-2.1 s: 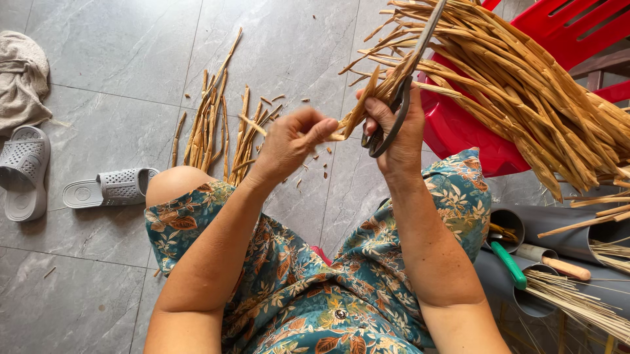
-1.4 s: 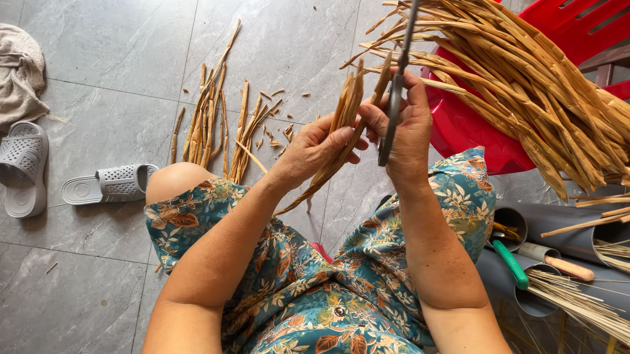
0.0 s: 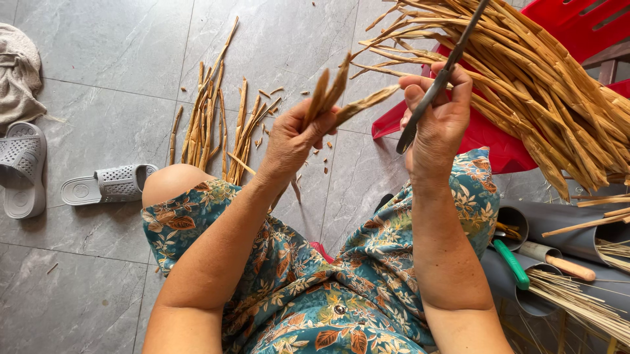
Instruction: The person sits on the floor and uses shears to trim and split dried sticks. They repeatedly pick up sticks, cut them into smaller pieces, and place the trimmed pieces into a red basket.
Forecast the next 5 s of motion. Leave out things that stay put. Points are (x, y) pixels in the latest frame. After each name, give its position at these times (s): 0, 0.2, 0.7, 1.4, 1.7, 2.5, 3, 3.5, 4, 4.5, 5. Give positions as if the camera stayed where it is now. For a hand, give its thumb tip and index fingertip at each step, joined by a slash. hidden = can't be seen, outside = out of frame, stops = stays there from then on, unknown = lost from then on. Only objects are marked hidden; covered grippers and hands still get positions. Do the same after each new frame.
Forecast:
dark metal shears: (443, 77) (432, 89) (382, 116) (396, 93) (386, 92) (390, 104) (376, 123) (386, 103) (393, 92) (448, 84) (387, 145)
small bunch of dried stalks: (313, 123) (285, 113) (277, 118) (331, 142) (340, 156) (312, 140) (303, 140) (307, 136) (341, 133) (317, 108) (243, 103)
left hand: (329, 116)/(337, 109) (306, 103)/(311, 95) (303, 108)/(305, 98) (346, 138)/(355, 135) (339, 128)/(362, 138) (322, 111)/(335, 108) (317, 117)/(331, 118) (321, 114)/(337, 118) (352, 139)/(346, 122) (297, 86)/(317, 85) (169, 59)/(184, 41)
right hand: (412, 87)/(437, 69) (413, 102)/(419, 77) (375, 142)/(369, 118) (362, 113)/(382, 91) (357, 119)/(374, 93) (367, 124)/(374, 97) (360, 151)/(365, 126) (363, 126)/(373, 100) (365, 102)/(382, 82) (404, 101)/(421, 83) (376, 158)/(379, 144)

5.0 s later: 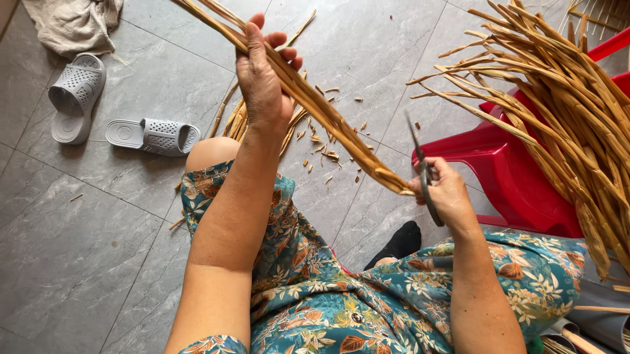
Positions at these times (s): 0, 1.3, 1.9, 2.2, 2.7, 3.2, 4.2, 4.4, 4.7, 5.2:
dark metal shears: (423, 172) (454, 146) (451, 149) (457, 151) (422, 157) (454, 148) (352, 156) (378, 143) (402, 135) (478, 126)
small bunch of dried stalks: (300, 93) (347, 116) (346, 118) (343, 114) (347, 127) (346, 138) (322, 71) (365, 90) (394, 100) (362, 39)
left hand: (249, 34)/(266, 20) (346, 123)/(353, 147) (346, 125)/(352, 147) (344, 118)/(352, 142) (353, 132)/(357, 150) (350, 146)/(352, 159) (340, 60)/(351, 69) (365, 88)/(368, 66) (381, 173)/(387, 161) (379, 53)/(385, 54)
right hand: (410, 182)/(416, 169) (432, 158)/(432, 146) (432, 158)/(432, 153) (435, 164)/(435, 153) (399, 167)/(408, 161) (433, 154)/(438, 143) (331, 163)/(346, 137) (355, 147)/(370, 124) (381, 139)/(399, 115) (445, 135)/(475, 119)

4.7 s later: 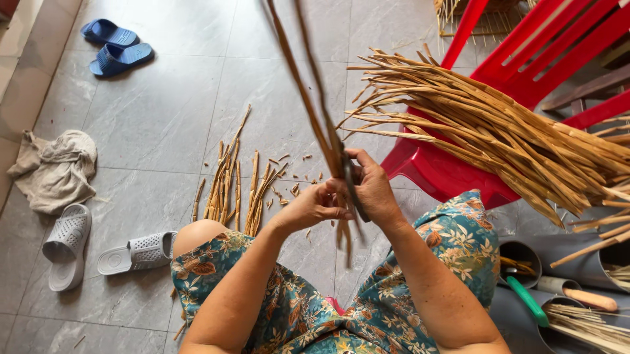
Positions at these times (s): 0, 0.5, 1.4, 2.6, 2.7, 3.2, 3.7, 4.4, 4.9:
dark metal shears: (348, 172) (391, 143) (470, 145) (411, 132) (408, 130) (408, 128) (405, 126) (408, 120) (337, 153)
small bunch of dried stalks: (330, 148) (276, 116) (438, 94) hidden hidden hidden hidden hidden hidden
small bunch of dried stalks: hidden hidden hidden hidden hidden hidden (198, 201) (169, 164) (197, 129)
left hand: (346, 210)/(349, 198) (301, 119)/(306, 118) (484, 75)/(480, 99) (216, 240)/(215, 249) (217, 248)/(217, 257) (223, 234)/(224, 240) (213, 217)/(216, 218) (186, 169)/(189, 169) (199, 111)/(215, 106)
right hand: (331, 181)/(339, 157) (369, 159)/(387, 139) (445, 153)/(446, 145) (393, 139)/(394, 129) (390, 139)/(391, 129) (388, 136)/(389, 127) (388, 129)/(391, 123) (391, 126)/(392, 118) (321, 161)/(326, 152)

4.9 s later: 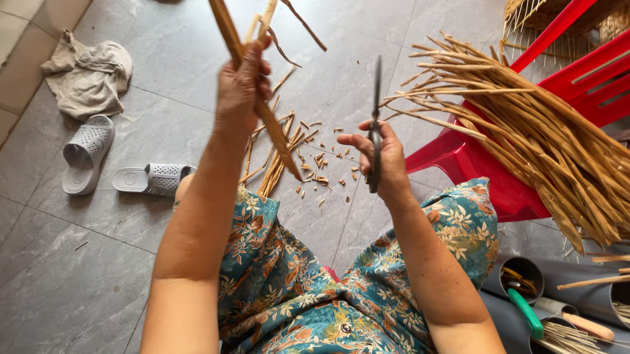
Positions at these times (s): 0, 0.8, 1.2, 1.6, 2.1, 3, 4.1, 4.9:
dark metal shears: (375, 130) (371, 134) (383, 135) (415, 122) (441, 126) (419, 116) (379, 127) (388, 125)
small bunch of dried stalks: (246, 69) (324, 99) (366, 156) (363, 138) (330, 146) (349, 174) (342, 176) (342, 172)
left hand: (254, 50)/(269, 50) (331, 121)/(317, 119) (359, 158)/(363, 122) (366, 148)/(365, 150) (346, 134)/(348, 136) (359, 172)/(365, 174) (354, 137)/(373, 156) (361, 147)/(364, 144)
right hand: (358, 134)/(364, 127) (352, 149)/(359, 135) (381, 143)/(369, 144) (416, 125)/(401, 127) (416, 128)/(429, 120) (394, 132)/(404, 110) (363, 146)/(371, 121) (365, 142)/(383, 119)

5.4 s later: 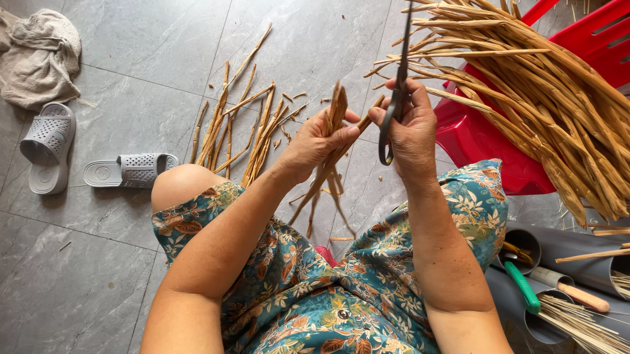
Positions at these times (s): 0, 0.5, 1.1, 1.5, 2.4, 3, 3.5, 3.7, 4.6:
dark metal shears: (398, 90) (363, 123) (353, 126) (358, 126) (350, 128) stops
small bunch of dried stalks: (333, 152) (320, 141) (322, 144) (320, 145) (327, 155) (332, 154) stops
left hand: (353, 129)/(357, 121) (333, 109)/(337, 107) (334, 110)/(339, 111) (333, 113)/(337, 113) (333, 124)/(339, 119) (324, 106)/(340, 105) (330, 109)/(339, 111) (331, 109)/(338, 115) (331, 110)/(339, 117)
right hand: (370, 111)/(388, 84) (344, 144)/(364, 110) (334, 148)/(352, 121) (340, 145)/(353, 124) (331, 152)/(352, 122) (327, 150)/(349, 121) (328, 147)/(353, 118) (327, 149)/(350, 120) (324, 153)/(350, 123)

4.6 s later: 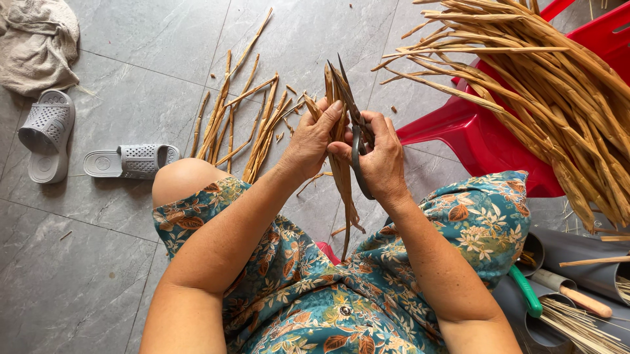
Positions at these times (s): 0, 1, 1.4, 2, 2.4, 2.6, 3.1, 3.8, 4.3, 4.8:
dark metal shears: (355, 123) (360, 123) (380, 113) (369, 108) (417, 97) (392, 102) (433, 116) (386, 155) (460, 131) (412, 129)
small bunch of dried stalks: (338, 149) (336, 150) (336, 148) (342, 168) (345, 143) (327, 96) (419, 94) (314, 128) (297, 78) (319, 109)
left hand: (336, 104)/(344, 111) (336, 104)/(342, 114) (339, 107)/(346, 116) (366, 124)/(371, 119) (364, 115)/(369, 110) (338, 77)/(342, 66) (375, 119)/(382, 147) (262, 45)/(281, 43) (294, 74)/(318, 89) (312, 105)/(329, 126)
right hand: (328, 149)/(356, 118) (336, 140)/(355, 125) (355, 124)/(367, 117) (351, 126)/(367, 97) (383, 105)/(404, 88) (356, 124)/(378, 101) (413, 92)/(429, 81) (371, 162)/(376, 146) (446, 141)/(448, 114) (413, 152)/(397, 123)

